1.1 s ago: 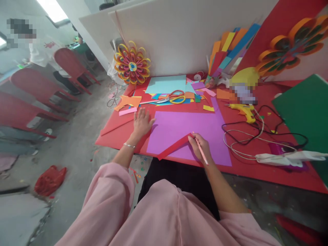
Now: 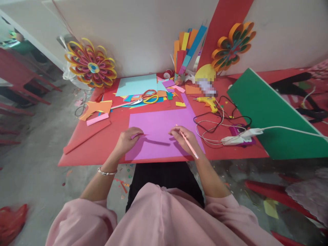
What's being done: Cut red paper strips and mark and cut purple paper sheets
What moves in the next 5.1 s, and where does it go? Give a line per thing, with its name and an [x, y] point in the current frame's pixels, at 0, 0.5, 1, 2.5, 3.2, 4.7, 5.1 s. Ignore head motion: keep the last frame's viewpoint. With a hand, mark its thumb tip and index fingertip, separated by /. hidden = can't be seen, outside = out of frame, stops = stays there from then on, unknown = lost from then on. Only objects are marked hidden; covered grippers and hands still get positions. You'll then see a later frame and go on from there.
pink pencil: [188, 143] [182, 129] [178, 141] hidden hidden [168, 102] [168, 102]
narrow red paper strip: [155, 135] [155, 125] [164, 126] hidden [151, 106] [192, 60] [186, 62]
left hand: [140, 134]/[144, 134] [146, 119]/[151, 119] [149, 131]/[148, 122] [132, 147]/[134, 141] [134, 146]/[136, 141] [139, 142]/[141, 137] [138, 141]/[139, 136]
right hand: [171, 133]/[170, 132] [170, 122]/[172, 122] [169, 133]/[173, 135] unknown

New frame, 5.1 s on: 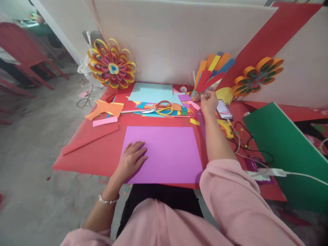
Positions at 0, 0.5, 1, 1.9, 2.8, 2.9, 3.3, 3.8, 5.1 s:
purple paper sheet: [161, 153] [161, 153] [163, 154] [178, 155] [155, 160] [152, 161] [144, 154] [147, 157] [154, 170]
wide red paper strip: hidden hidden hidden hidden hidden hidden hidden [151, 119] [163, 132]
left hand: [145, 156]/[147, 150] [148, 160]/[146, 148] [147, 160]/[146, 148] [136, 141]/[133, 133] [119, 150]/[120, 142] [118, 152]/[118, 145] [113, 151]/[113, 146] [119, 152]/[119, 150] [129, 140]/[131, 133]
right hand: [200, 97]/[201, 95] [178, 135]/[180, 127] [184, 136]/[186, 126] [204, 123]/[207, 123] [191, 133]/[194, 121] [186, 136]/[188, 124] [171, 112]/[168, 108] [162, 119]/[163, 114] [180, 135]/[182, 133]

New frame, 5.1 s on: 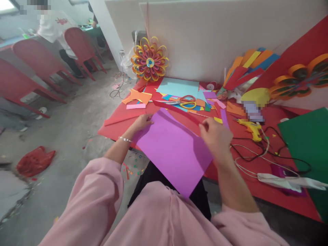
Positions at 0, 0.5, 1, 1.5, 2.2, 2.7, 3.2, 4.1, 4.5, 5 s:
purple paper sheet: [173, 150] [174, 150] [169, 146] [164, 147] [166, 143] stops
wide red paper strip: [186, 120] [180, 136] [176, 139] [172, 141] [170, 143] [168, 145] [164, 125] [169, 151] stops
left hand: [154, 123]/[156, 118] [174, 144]/[173, 134] [167, 145]/[169, 132] [171, 142]/[170, 130] [168, 140]/[167, 130] [167, 155]/[167, 140] [165, 128]/[162, 132] [170, 141]/[168, 129] stops
right hand: [202, 124]/[204, 124] [183, 155]/[186, 148] [181, 167]/[183, 156] [176, 172]/[176, 161] [174, 182]/[173, 171] [179, 180]/[175, 175] [206, 133]/[222, 103] [172, 151]/[172, 142] [178, 145]/[181, 136] [185, 137]/[186, 131]

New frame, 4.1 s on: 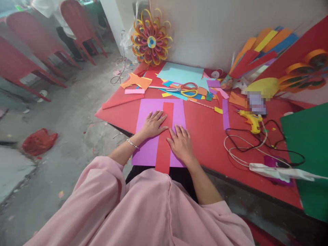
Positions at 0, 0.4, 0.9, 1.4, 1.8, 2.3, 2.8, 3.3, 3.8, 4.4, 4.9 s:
wide red paper strip: [166, 137] [165, 136] [166, 137] [166, 132] [168, 132] [169, 127] stops
left hand: [167, 128]/[166, 116] [167, 127]/[166, 116] [168, 127]/[166, 115] [168, 123]/[166, 112] [170, 123]/[169, 112] [172, 119]/[170, 109] stops
right hand: [168, 138]/[169, 129] [175, 132]/[178, 124] [182, 125]/[184, 120] [176, 127]/[177, 120] [178, 128]/[180, 121] [178, 128]/[180, 120] [172, 130]/[180, 121] [173, 130]/[179, 121] [176, 115]/[175, 108] stops

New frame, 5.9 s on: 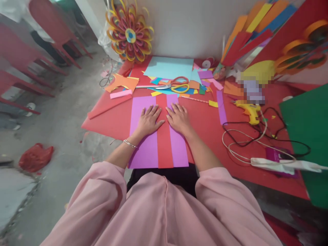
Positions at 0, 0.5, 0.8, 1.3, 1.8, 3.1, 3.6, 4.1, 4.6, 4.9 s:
left hand: [164, 121]/[161, 109] [164, 121]/[162, 109] [163, 119]/[161, 109] [163, 108]/[166, 101] stops

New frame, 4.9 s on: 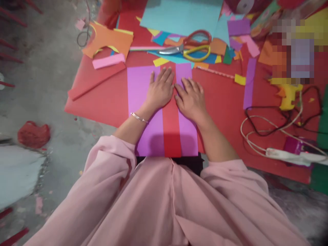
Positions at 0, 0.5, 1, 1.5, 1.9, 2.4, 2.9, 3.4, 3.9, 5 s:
pink pencil: [216, 72] [216, 72] [216, 72] [216, 72] [216, 72] [216, 72] [216, 72] [216, 72] [216, 72] [196, 78]
right hand: [176, 97]/[175, 85] [175, 96]/[175, 86] [175, 96]/[175, 85] [173, 97]/[175, 84] [174, 96]/[175, 84] [174, 96]/[175, 84] [175, 97]/[175, 86] [175, 99]/[174, 88] [176, 95]/[179, 81] [192, 67]/[187, 65]

